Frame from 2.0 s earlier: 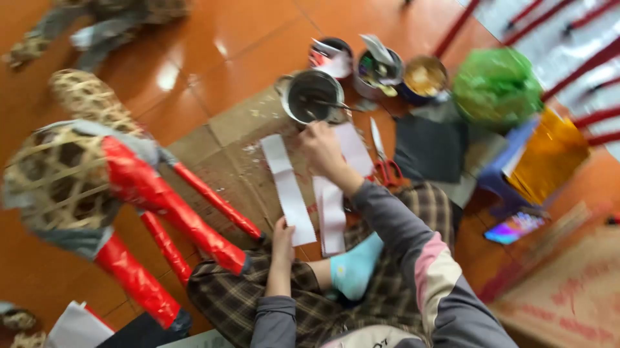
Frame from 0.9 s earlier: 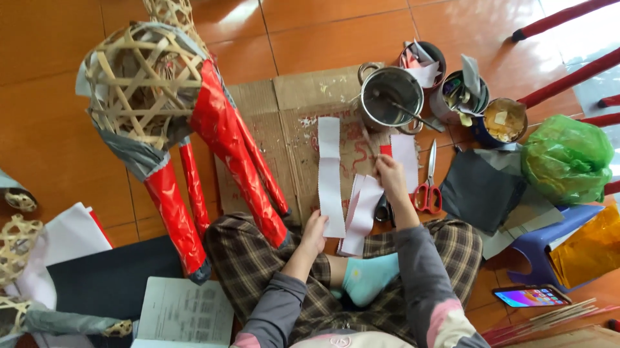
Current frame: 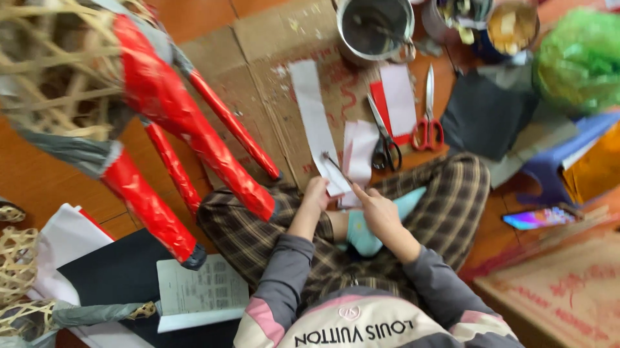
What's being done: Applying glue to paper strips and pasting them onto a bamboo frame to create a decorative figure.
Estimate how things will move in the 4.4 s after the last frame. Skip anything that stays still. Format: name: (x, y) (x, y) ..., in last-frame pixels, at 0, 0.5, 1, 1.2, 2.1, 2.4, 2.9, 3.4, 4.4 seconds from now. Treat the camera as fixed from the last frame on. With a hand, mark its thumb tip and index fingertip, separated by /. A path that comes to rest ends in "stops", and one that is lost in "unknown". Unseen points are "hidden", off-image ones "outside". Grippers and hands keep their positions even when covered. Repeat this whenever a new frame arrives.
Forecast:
thin glue brush: (340, 173) (349, 206) (362, 184) (337, 158) (320, 82) (302, 90) (326, 115) (364, 36) (380, 65)
long red paper strip with white back: (317, 128) (320, 120) (315, 123) (315, 125) (315, 129) (313, 130) (316, 129) (315, 130) (286, 223)
left hand: (331, 178)/(329, 175) (330, 171)/(331, 173) (326, 175)/(328, 175) (328, 177)/(327, 176) (323, 176)/(322, 178) (324, 178)/(323, 179) (327, 176)/(325, 175) (337, 173)/(336, 166) (199, 229)/(206, 186)
right hand: (369, 203)/(355, 189) (377, 231)/(367, 221) (390, 216)/(380, 200) (364, 189)/(352, 170) (333, 115)/(334, 96) (324, 123)/(318, 107) (349, 141)/(341, 131) (384, 80)/(378, 58) (400, 264)/(392, 257)

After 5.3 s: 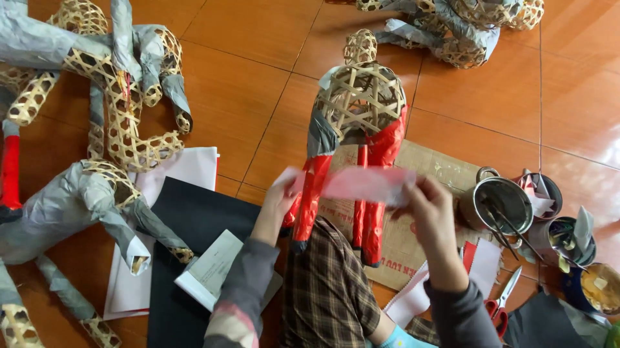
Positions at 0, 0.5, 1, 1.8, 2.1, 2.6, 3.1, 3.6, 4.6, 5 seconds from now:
bamboo animal frame with red legs: (356, 130) (356, 130) (356, 130) (356, 130) (356, 130) (356, 130) (356, 130) (356, 130) (368, 122) (371, 119)
long red paper strip with white back: (347, 184) (342, 157) (349, 155) (354, 155) (353, 155) (343, 135) (339, 132) (333, 133) stops
left hand: (299, 177)/(296, 175) (280, 147)/(277, 149) (305, 143)/(304, 152) (341, 149)/(346, 140) (343, 138)/(347, 133) (341, 147)/(347, 141) (337, 121)/(335, 121) (325, 117)/(328, 116) (326, 102)/(327, 104) (330, 104)/(334, 96)
right hand: (408, 181)/(404, 188) (405, 146)/(402, 152) (403, 143)/(406, 145) (406, 150)/(408, 154) (409, 153)/(410, 157) (371, 120)/(367, 125) (373, 116)/(366, 112) (350, 145)/(372, 115) (352, 130)/(367, 99) (355, 127)/(368, 97)

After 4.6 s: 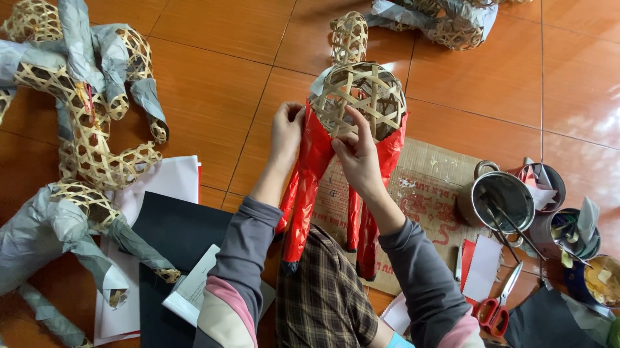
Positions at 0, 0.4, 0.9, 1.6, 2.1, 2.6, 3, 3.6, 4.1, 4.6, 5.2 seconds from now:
bamboo animal frame with red legs: (354, 126) (358, 123) (361, 122) (360, 122) (358, 125) (350, 137) (345, 135) (340, 134) stops
thin glue brush: (501, 235) (501, 235) (501, 235) (501, 235) (501, 235) (501, 235) (501, 235) (501, 235) (501, 235) (501, 235) (504, 209)
short red paper strip with white back: hidden hidden hidden hidden hidden hidden hidden hidden (438, 289) (430, 268) (413, 236)
stack of white-backed paper strips: (396, 313) (396, 313) (396, 313) (396, 313) (396, 313) (396, 313) (396, 313) (431, 294) (429, 291) (427, 269) (411, 236)
left hand: (304, 109)/(306, 110) (306, 117)/(311, 106) (310, 101)/(321, 97) (331, 181)/(297, 148) (324, 191)/(305, 155) (298, 254)/(299, 214) (308, 262)/(296, 215) (405, 332)/(406, 329) (426, 302)/(422, 296) (421, 276)/(420, 267) (395, 257)/(391, 249)
right hand: (334, 142)/(348, 107) (337, 139)/(349, 105) (338, 139)/(349, 106) (321, 128)/(334, 102) (311, 126)/(334, 103) (393, 232)/(395, 207) (355, 269)/(377, 226) (450, 310)/(449, 299) (438, 310)/(430, 298) (434, 259)/(440, 250) (523, 243)/(522, 240)

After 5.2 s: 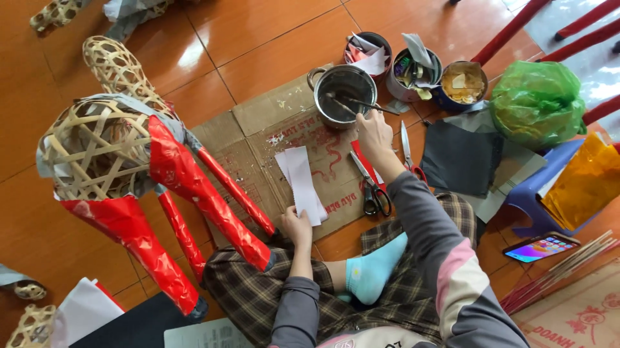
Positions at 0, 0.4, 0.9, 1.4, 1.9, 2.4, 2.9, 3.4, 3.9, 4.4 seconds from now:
thin glue brush: (344, 105) (324, 110) (301, 176) (313, 193) (327, 233) (320, 219) (305, 170) (295, 163) (284, 168) (300, 162)
left hand: (303, 212)/(295, 208) (298, 213)/(298, 209) (303, 213)/(305, 203) (301, 215)/(305, 210) (296, 219)/(302, 211) (291, 227)/(297, 217) (334, 234)/(313, 219) stops
right hand: (363, 126)/(361, 124) (345, 133)/(338, 129) (325, 192)/(312, 184) (339, 217)/(327, 203) (357, 252)/(343, 242) (346, 233)/(338, 229) (327, 191)/(320, 181) (313, 182)/(309, 173) (303, 183)/(296, 177) (319, 181)/(312, 173)

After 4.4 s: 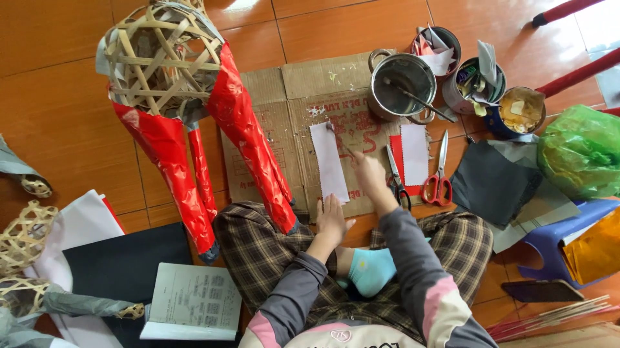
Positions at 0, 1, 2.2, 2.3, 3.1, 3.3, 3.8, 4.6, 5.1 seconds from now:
bamboo animal frame with red legs: (179, 97) (191, 122) (173, 142) (173, 142) (164, 142) (169, 142) (157, 143) (178, 138) (189, 134)
thin glue brush: (341, 140) (414, 107) stops
long red paper strip with white back: (155, 132) (161, 159) (157, 214) (157, 214) (146, 210) (151, 209) (141, 212) (162, 205) (175, 193)
short red paper strip with white back: (329, 162) (332, 189) (203, 160) (202, 159) (194, 162) (195, 161) (184, 164) (197, 162) (195, 158)
left hand: (356, 219)/(337, 200) (343, 207)/(335, 197) (109, 207)/(119, 205) (103, 197)/(117, 197) (105, 178)/(125, 182) (106, 174)/(126, 180) (97, 171)/(133, 165) (114, 188)/(140, 173) (207, 252)/(211, 250)
right hand: (356, 164)/(351, 155) (274, 255)/(287, 198) (267, 119)/(263, 127) (272, 121)/(266, 127) (248, 126)/(245, 140) (250, 125)/(247, 138) (213, 132)/(201, 150) (243, 143)/(242, 108) (340, 152)/(332, 142)

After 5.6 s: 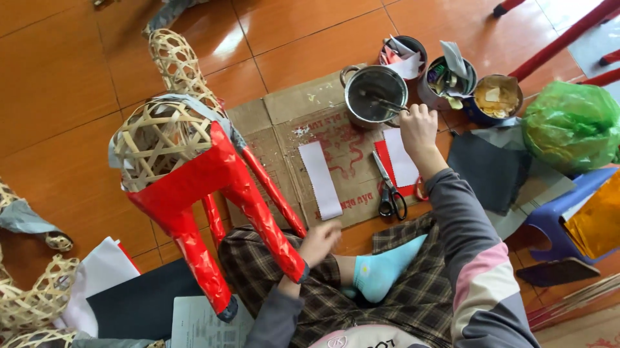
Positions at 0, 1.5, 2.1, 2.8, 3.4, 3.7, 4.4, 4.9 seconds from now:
thin glue brush: (385, 105) (328, 180) (342, 224) (313, 164) (318, 156) (333, 151) (395, 129) (395, 129)
short red paper strip with white back: (320, 180) (318, 176) (319, 177) (319, 178) (318, 177) (317, 179) (322, 183) (357, 211)
left hand: (339, 235)/(343, 227) (330, 226)/(329, 213) (317, 226)/(325, 207) (335, 231)/(324, 213) (335, 232)/(324, 213) (334, 233)/(323, 213) (326, 207)/(326, 207) (346, 241)/(347, 238)
right hand: (408, 116)/(407, 116) (358, 203)/(341, 191) (375, 244)/(361, 235) (333, 183)/(326, 175) (336, 176)/(329, 170) (341, 171)/(343, 158) (356, 186)/(353, 184) (362, 186)/(364, 183)

